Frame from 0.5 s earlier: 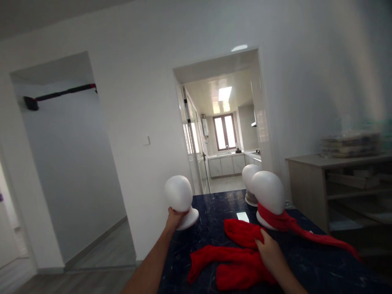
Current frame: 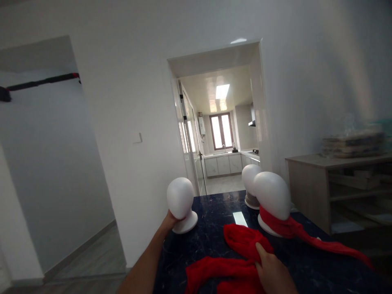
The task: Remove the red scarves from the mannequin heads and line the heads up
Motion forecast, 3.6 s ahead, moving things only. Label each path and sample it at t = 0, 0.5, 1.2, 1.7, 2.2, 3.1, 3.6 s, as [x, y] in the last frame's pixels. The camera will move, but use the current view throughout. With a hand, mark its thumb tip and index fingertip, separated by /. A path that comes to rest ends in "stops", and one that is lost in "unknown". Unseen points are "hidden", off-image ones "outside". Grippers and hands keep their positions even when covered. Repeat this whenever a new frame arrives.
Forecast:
bright red scarf: [235, 263] [236, 262] [244, 290] outside [219, 251] [210, 250] [210, 250]
coral red scarf: [295, 230] [295, 230] [295, 230] [295, 230] [295, 230] [295, 230] [283, 228]
right hand: [258, 260]/[252, 246] [259, 261]/[252, 247] [240, 230]/[241, 234] [260, 241]/[261, 248] [271, 251]/[268, 255] [298, 230]/[291, 212] [286, 226]/[281, 220]

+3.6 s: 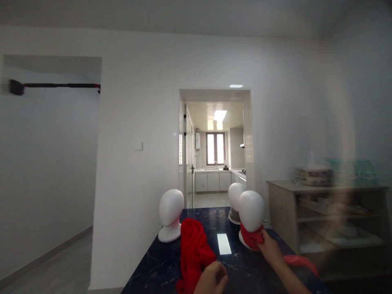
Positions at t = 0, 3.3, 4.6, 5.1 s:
white mannequin head: [251, 217] [266, 236] [154, 237] [156, 236]
coral red scarf: [257, 239] [207, 249] [202, 250] [203, 251]
left hand: [223, 281]/[227, 280] [204, 242]/[199, 235] [159, 250]/[152, 244] [157, 265]/[151, 253]
right hand: [260, 239]/[257, 234] [260, 250]/[265, 245] [250, 272]/[239, 256] [250, 271]/[242, 269]

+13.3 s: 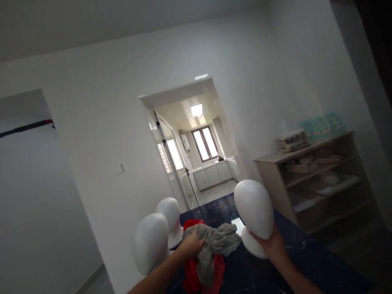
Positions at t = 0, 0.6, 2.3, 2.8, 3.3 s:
white mannequin head: [254, 216] [254, 215] hidden hidden [119, 280]
gray scarf: [211, 244] [209, 236] [204, 248] stops
left hand: [206, 237]/[202, 226] [219, 253]/[222, 239] unknown
right hand: [252, 230]/[265, 214] [252, 230]/[265, 214] [255, 237]/[250, 226] [256, 237]/[253, 229] [257, 236]/[253, 228]

